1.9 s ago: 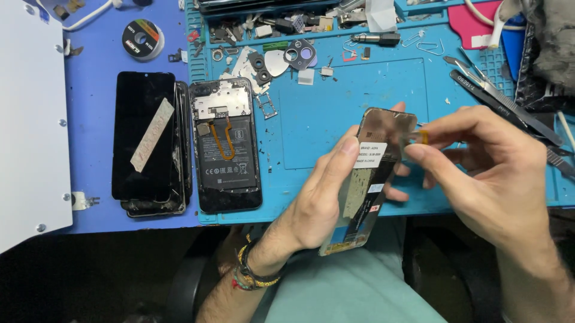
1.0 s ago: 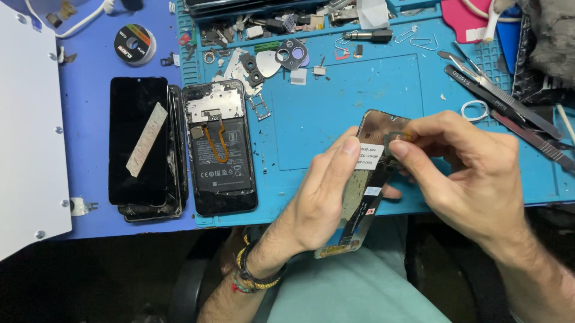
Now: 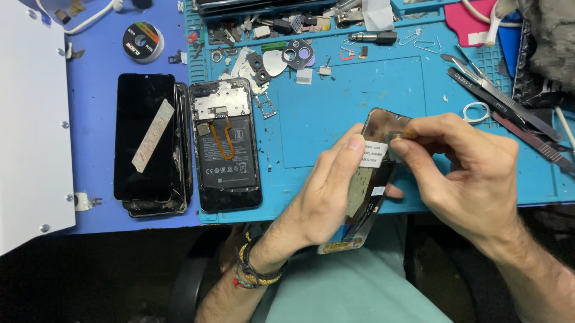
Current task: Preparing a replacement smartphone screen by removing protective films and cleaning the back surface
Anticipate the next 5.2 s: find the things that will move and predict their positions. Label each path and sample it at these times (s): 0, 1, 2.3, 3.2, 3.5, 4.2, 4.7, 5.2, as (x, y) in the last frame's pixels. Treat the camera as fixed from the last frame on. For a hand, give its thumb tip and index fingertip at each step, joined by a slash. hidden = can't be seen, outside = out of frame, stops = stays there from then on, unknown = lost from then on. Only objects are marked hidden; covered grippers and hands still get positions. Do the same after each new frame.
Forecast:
replacement phone screen with orange flex cable: (368, 181) (366, 184) (364, 183) (363, 184) (353, 166) (333, 154) stops
razor blade with yellow tape: (395, 141) (390, 137) (383, 131) (379, 134) (498, 110) (437, 230) (386, 277) (380, 256)
left hand: (358, 141)/(379, 132) (357, 139)/(389, 153) (353, 136)/(389, 153) (355, 138)/(397, 130) (317, 120)/(385, 134) (289, 121)/(350, 108) (280, 123)/(346, 114) (287, 121)/(346, 122)
right hand: (400, 139)/(407, 138) (393, 138)/(402, 138) (400, 124)/(409, 126) (390, 128)/(396, 131) (470, 114)/(486, 111) (447, 227)/(448, 225) (383, 271)/(398, 271) (382, 250)/(387, 250)

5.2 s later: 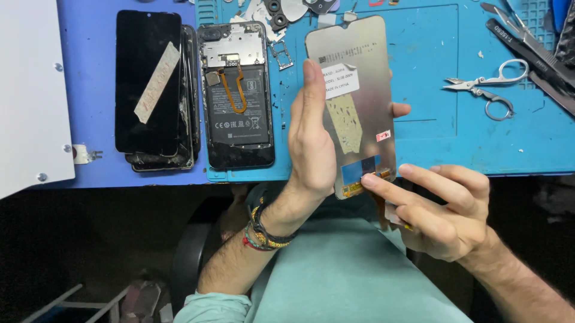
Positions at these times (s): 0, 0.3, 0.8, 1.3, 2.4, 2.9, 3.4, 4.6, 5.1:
replacement phone screen with orange flex cable: (352, 106) (375, 116) (380, 134) (383, 136) (381, 128) (383, 139) (381, 131) (376, 133) (396, 128)
razor blade with yellow tape: (397, 217) (403, 170) (412, 91) (411, 96) (428, 78) (408, 89) (433, 76) (461, 75) (452, 94)
left hand: (308, 65)/(370, 73) (339, 72)/(404, 80) (351, 87)/(405, 122) (353, 93)/(384, 131) (346, 93)/(387, 91) (355, 115)/(362, 91) (348, 96)/(390, 99) (335, 79)/(415, 67) (345, 72)/(367, 49)
right hand: (399, 212)/(406, 211) (465, 172)/(463, 193) (415, 89)/(431, 99) (414, 101)/(433, 115) (430, 76)/(437, 92) (411, 90)/(418, 103) (435, 71)/(440, 92) (449, 88)/(464, 85) (421, 110)/(417, 95)

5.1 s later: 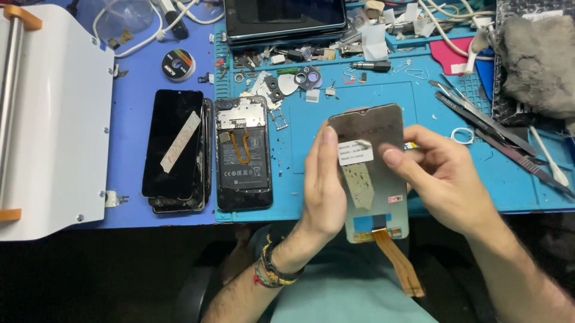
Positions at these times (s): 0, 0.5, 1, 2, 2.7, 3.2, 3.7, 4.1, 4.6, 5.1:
replacement phone screen with orange flex cable: (372, 172) (382, 177) (386, 180) (375, 174) (358, 175) (359, 178) (352, 179) (349, 168) (359, 169) (361, 172)
razor blade with yellow tape: (411, 146) (411, 146) (411, 146) (411, 146) (411, 146) (411, 146) (411, 146) (404, 150) (384, 140) (382, 147)
left hand: (325, 131)/(345, 114) (376, 148)/(375, 140) (380, 148)/(371, 150) (340, 142)/(403, 153) (332, 133)/(379, 115) (328, 131)/(372, 127) (326, 129)/(391, 137) (316, 126)/(383, 127) (323, 138)/(345, 141) (329, 144)/(377, 147)
right hand: (391, 158)/(388, 146) (393, 149)/(381, 145) (393, 149)/(387, 152) (395, 153)/(407, 136) (358, 138)/(366, 143) (363, 144)/(363, 145) (430, 135)/(427, 127) (411, 157)/(420, 149) (382, 149)/(399, 148) (381, 155)/(393, 150)

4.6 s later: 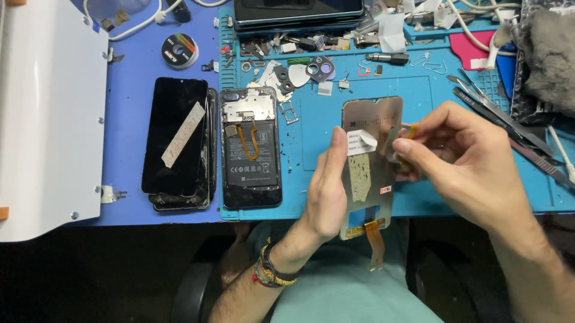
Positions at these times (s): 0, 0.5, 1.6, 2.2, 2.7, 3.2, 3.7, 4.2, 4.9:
replacement phone screen with orange flex cable: (369, 167) (374, 171) (370, 175) (371, 176) (372, 174) (374, 178) (366, 173) (369, 178) (356, 170)
razor blade with yellow tape: (401, 138) (400, 146) (383, 171) (387, 161) (385, 170) (389, 164) (379, 171) (385, 167) (387, 164)
left hand: (334, 135)/(354, 137) (342, 141)/(390, 145) (342, 146)/(396, 155) (340, 143)/(392, 182) (340, 147)/(387, 194) (344, 148)/(393, 187) (337, 146)/(395, 180) (337, 149)/(395, 193) (319, 162)/(378, 123)
right hand: (396, 147)/(414, 146) (396, 153)/(408, 149) (384, 155)/(400, 159) (388, 146)/(408, 150) (387, 154)/(402, 158) (388, 146)/(407, 150) (383, 155)/(396, 159) (383, 151)/(403, 154) (387, 160)/(395, 165)

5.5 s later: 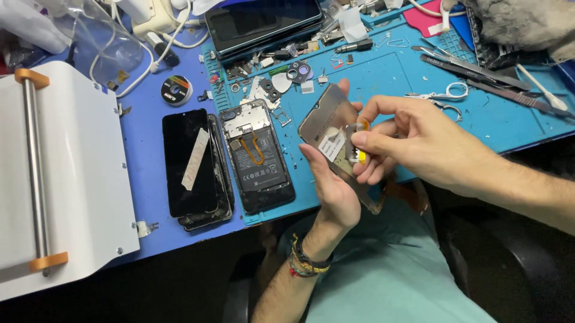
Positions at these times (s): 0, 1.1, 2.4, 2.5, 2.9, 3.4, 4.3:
left hand: (300, 148)/(337, 93) (304, 153)/(360, 166) (300, 165)/(350, 104) (302, 164)/(357, 104) (296, 161)/(351, 92) (298, 157)/(356, 94) (304, 154)/(364, 163)
right hand: (351, 138)/(356, 142) (347, 129)/(350, 129) (348, 140)/(354, 141) (348, 138)/(355, 140) (354, 143)/(358, 141) (355, 136)/(363, 139) (353, 129)/(357, 130)

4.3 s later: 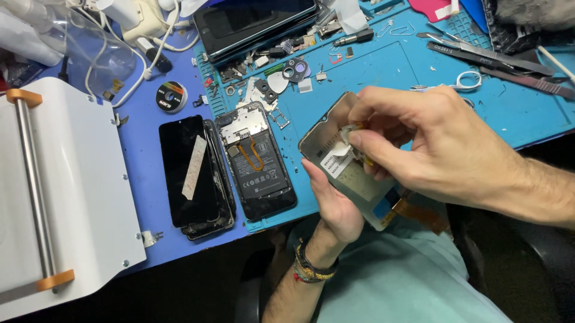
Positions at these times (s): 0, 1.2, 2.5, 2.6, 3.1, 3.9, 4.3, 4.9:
replacement phone screen with orange flex cable: (350, 161) (345, 158) (344, 161) (345, 162) (351, 160) (356, 164) (352, 160) (362, 161)
razor blade with yellow tape: (359, 145) (357, 149) (357, 153) (358, 153) (369, 132) (353, 138) (366, 147) (352, 138)
left hand: (302, 162)/(366, 169) (301, 166)/(362, 130) (300, 173)/(357, 97) (301, 172)/(363, 100) (300, 165)/(352, 101) (312, 157)/(379, 128) (301, 154)/(366, 94) (317, 154)/(385, 128)
right hand: (352, 136)/(356, 138) (347, 140)/(355, 144) (348, 146)/(353, 148) (347, 144)/(355, 148) (365, 129)/(365, 124) (358, 135)/(350, 130) (363, 140)/(370, 143) (366, 136)/(349, 130)

